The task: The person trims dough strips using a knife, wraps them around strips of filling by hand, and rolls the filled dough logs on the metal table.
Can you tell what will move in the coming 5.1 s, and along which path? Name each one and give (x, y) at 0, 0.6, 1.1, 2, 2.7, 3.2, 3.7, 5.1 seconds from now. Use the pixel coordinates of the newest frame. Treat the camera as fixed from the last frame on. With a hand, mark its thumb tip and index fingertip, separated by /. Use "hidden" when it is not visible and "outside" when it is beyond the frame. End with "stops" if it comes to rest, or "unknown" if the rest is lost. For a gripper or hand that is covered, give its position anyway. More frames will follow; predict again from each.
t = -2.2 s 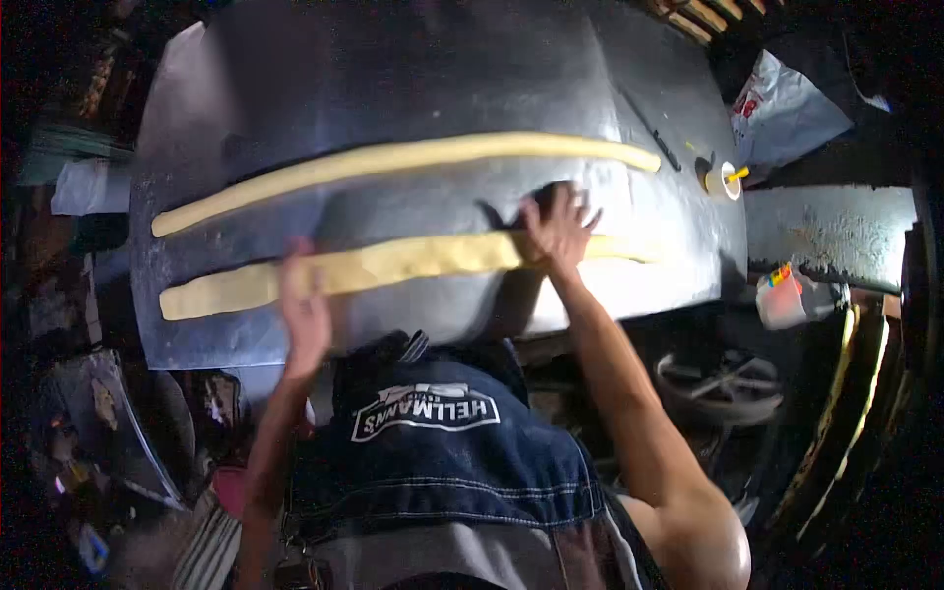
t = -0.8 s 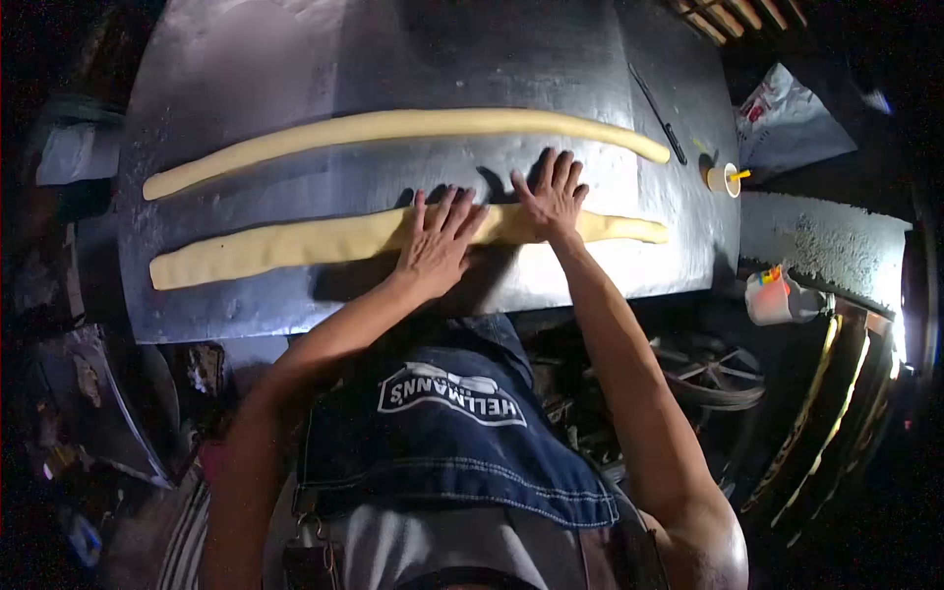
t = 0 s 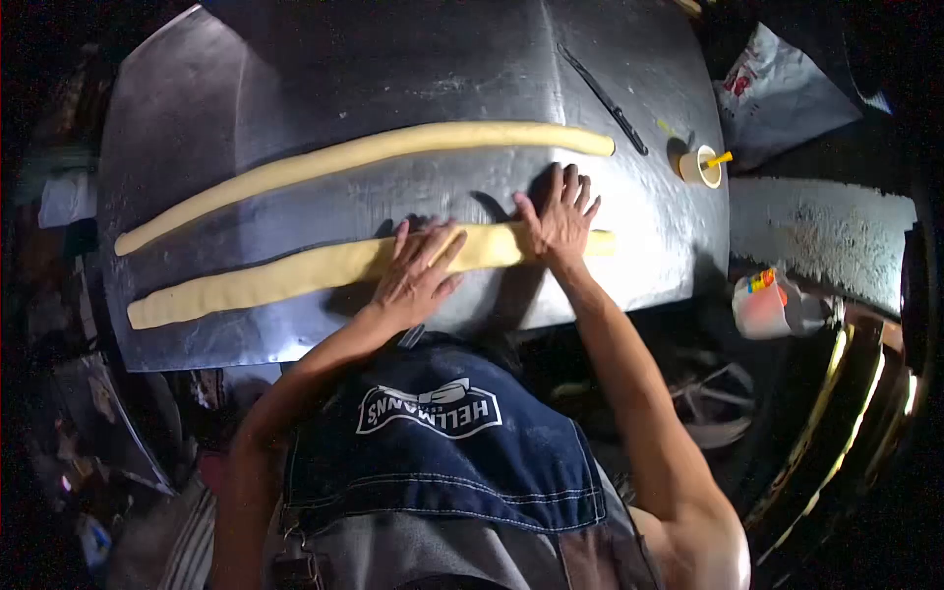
wide flattened dough strip: (386, 258) (378, 270) (380, 259) (389, 231) (391, 236) (375, 241) (367, 211) (381, 215)
left hand: (458, 278)/(462, 233) (492, 275)/(496, 227) (491, 300)/(497, 252) (383, 295)/(407, 253) (286, 311)/(262, 278) (288, 307)/(266, 276) (195, 338)/(174, 318) (115, 327)/(119, 310)
right hand: (515, 193)/(554, 158) (569, 209)/(591, 164) (506, 250)/(544, 204) (397, 277)/(423, 235) (540, 255)/(580, 222) (612, 234)/(636, 227) (502, 237)/(527, 210) (137, 340)/(137, 296)

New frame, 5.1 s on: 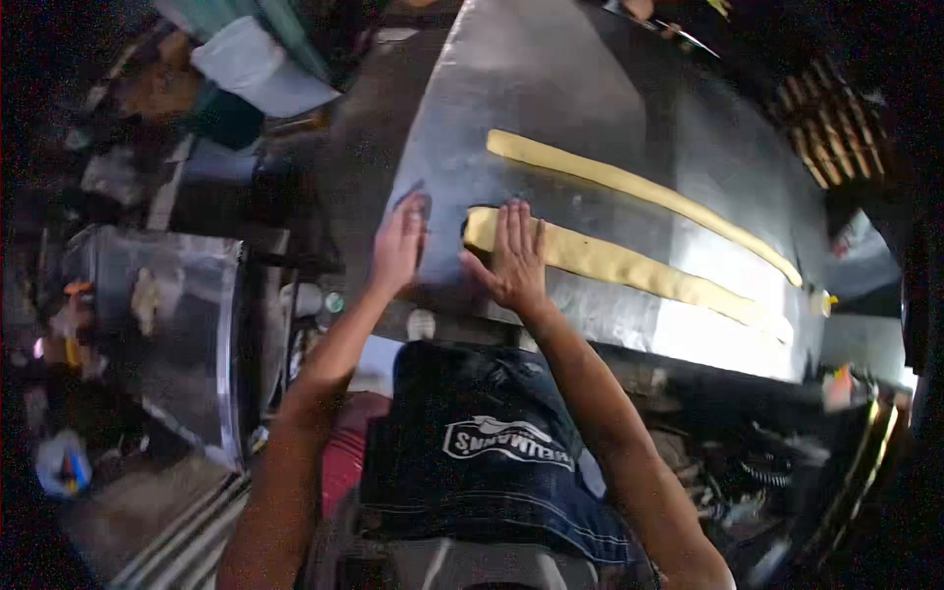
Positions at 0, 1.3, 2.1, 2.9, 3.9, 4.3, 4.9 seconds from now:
wide flattened dough strip: (634, 270) (649, 278) (601, 296) stops
long rounded dough log: (649, 192) (649, 192) (617, 201) (644, 235) (608, 237) (627, 249) (646, 266)
left hand: (419, 216)/(421, 201) (452, 229)/(444, 205) (534, 169)/(537, 140) (735, 269)/(747, 238) (563, 212)/(556, 172) (559, 225)/(548, 190) (726, 292)/(733, 262)
right hand: (468, 254)/(508, 206) (651, 287)/(683, 270) (628, 206)/(640, 188) (770, 265)/(782, 250) (687, 262)/(696, 231) (685, 259)/(691, 244) (742, 291)/(746, 275)

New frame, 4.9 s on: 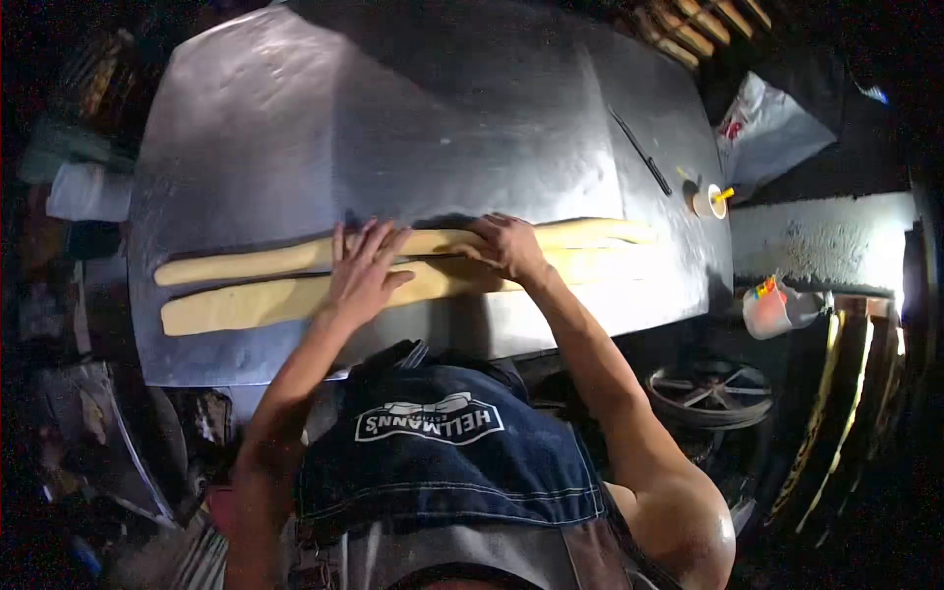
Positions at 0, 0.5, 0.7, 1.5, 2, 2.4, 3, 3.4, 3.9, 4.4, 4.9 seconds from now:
wide flattened dough strip: (420, 280) (420, 280) (420, 280) (420, 280) (420, 280) (420, 280) (200, 319) (238, 295) (278, 288) (315, 284) (360, 282)
long rounded dough log: (420, 242) (478, 237) (459, 240) (289, 251) (261, 275) (246, 279) (239, 273) (295, 249) (314, 245) (342, 245) (371, 242)
left hand: (405, 275)/(400, 230) (489, 249)/(487, 216) (482, 253)/(480, 219) (209, 285)/(195, 252) (179, 301)/(165, 276) (163, 309)/(146, 275) (165, 301)/(148, 271) (205, 285)/(192, 256) (267, 304)/(252, 253) (315, 312)/(302, 254) (373, 304)/(367, 248)
right hand: (465, 255)/(474, 227) (618, 230)/(627, 221) (628, 234)/(632, 222) (265, 269)/(257, 244) (200, 291)/(201, 254) (160, 253)/(181, 219) (164, 257)/(180, 219) (229, 218)/(246, 181) (262, 201)/(285, 168) (340, 183)/(371, 149) (388, 193)/(417, 150)

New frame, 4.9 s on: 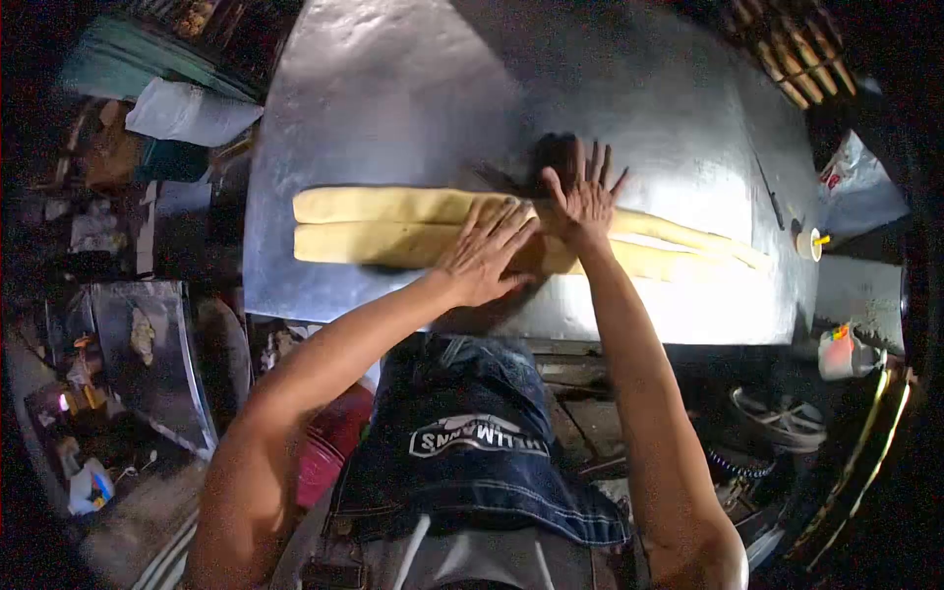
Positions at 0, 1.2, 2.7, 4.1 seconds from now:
wide flattened dough strip: (509, 251) (571, 267) (605, 269) (599, 263)
long rounded dough log: (516, 212) (583, 222) (662, 233) (650, 232)
left hand: (518, 275)/(523, 219) (599, 272)/(612, 226) (713, 289)/(712, 242) (714, 284)/(713, 242)
right hand: (546, 170)/(579, 135) (655, 192)/(677, 172) (753, 217)/(759, 205) (729, 255)/(745, 233)

